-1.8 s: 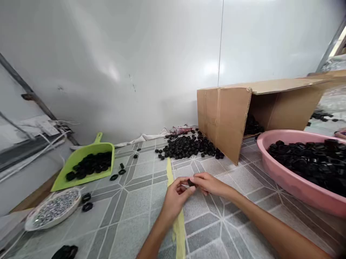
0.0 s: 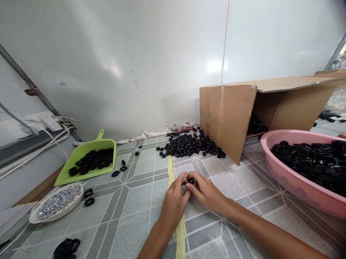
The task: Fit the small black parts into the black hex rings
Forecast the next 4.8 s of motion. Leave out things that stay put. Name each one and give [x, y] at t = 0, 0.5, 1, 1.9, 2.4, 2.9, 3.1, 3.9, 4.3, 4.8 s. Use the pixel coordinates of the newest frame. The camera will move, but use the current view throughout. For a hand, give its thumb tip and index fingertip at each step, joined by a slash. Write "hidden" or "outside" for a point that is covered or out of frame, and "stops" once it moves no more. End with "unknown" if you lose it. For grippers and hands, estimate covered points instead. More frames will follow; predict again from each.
black hex ring with insert: [191, 181] [292, 190] hidden hidden hidden hidden hidden hidden hidden hidden
black hex ring: hidden hidden hidden hidden [182, 175] [180, 177] [181, 178] [187, 178] stops
small black part: hidden hidden hidden hidden hidden [203, 154] [205, 154] [191, 177] stops
left hand: [189, 187]/[187, 172] [192, 184]/[194, 186] [180, 178]/[184, 180] [147, 170]/[150, 169] [184, 178]/[183, 168] [182, 179]/[181, 171] [183, 180]/[185, 178] [187, 182]/[190, 174] stops
right hand: [190, 184]/[186, 181] [281, 194]/[273, 176] unknown

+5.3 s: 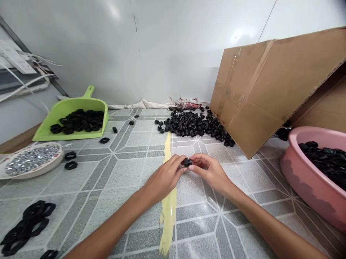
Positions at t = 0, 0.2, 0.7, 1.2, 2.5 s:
right hand: [190, 166]/[189, 160] [190, 168]/[189, 162] [194, 159]/[193, 164] [195, 158]/[193, 170] [186, 172]/[190, 167]

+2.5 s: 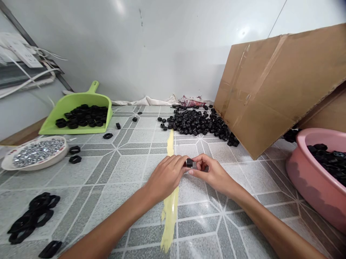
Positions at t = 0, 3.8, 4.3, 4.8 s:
black hex ring: [50, 249] [50, 249] [50, 249] [160, 158]
left hand: [186, 167]/[190, 162] [174, 155]/[180, 158] [179, 165]/[185, 165] [186, 161]/[185, 153]

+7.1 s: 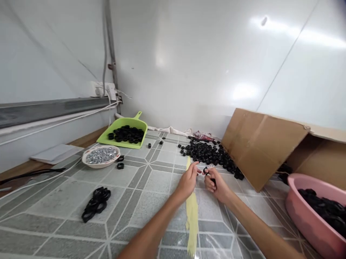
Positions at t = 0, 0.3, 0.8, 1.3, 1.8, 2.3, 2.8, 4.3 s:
black hex ring: [213, 181] [207, 175] [194, 166] [196, 169] [200, 172] stops
left hand: [198, 169]/[202, 165] [209, 175]/[209, 172] [201, 167]/[194, 167] [204, 171]/[196, 169] [204, 169]/[201, 172] [203, 168]/[200, 174] [204, 169]/[201, 174] [204, 167]/[200, 177]
right hand: [208, 168]/[207, 176] [207, 169]/[208, 181] [205, 173]/[203, 168] [210, 168]/[205, 166] [206, 170]/[202, 171] [201, 175]/[202, 172] [203, 177]/[202, 174] [203, 178]/[202, 173]

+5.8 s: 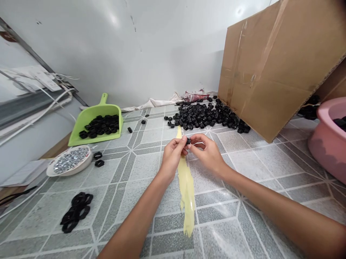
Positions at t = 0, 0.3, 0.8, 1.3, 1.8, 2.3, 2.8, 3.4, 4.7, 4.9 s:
left hand: [187, 137]/[188, 146] [190, 137]/[188, 147] [189, 137]/[188, 146] [188, 138]/[192, 144] [190, 138]/[190, 139] [189, 138]/[190, 139] [186, 136]/[189, 141] [185, 136]/[187, 146] stops
right hand: [190, 146]/[189, 141] [192, 148]/[190, 144] [190, 147]/[190, 144] [190, 142]/[190, 147] [194, 137]/[191, 141] [192, 139]/[190, 145] [191, 141]/[190, 145] [191, 141]/[190, 145] [190, 141]/[190, 151] [189, 142]/[190, 151]

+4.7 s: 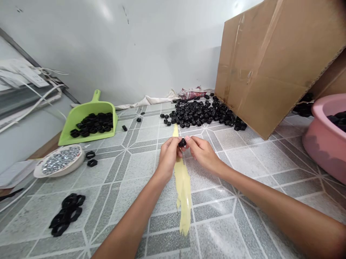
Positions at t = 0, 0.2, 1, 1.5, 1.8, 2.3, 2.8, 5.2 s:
black hex ring: [182, 143] [182, 144] [183, 142] [187, 143] [185, 139] [195, 143] [188, 138] hidden
left hand: [182, 137]/[183, 145] [183, 138]/[183, 145] [183, 135]/[185, 147] [188, 136]/[190, 140] [185, 135]/[189, 138] [198, 147]/[196, 151] [192, 141]/[189, 135] [199, 156]/[200, 156]
right hand: [186, 138]/[186, 149] [185, 139]/[187, 148] [184, 140]/[186, 147] [188, 136]/[190, 149] [186, 138]/[190, 147] [191, 133]/[193, 147] [190, 132]/[193, 145] unknown

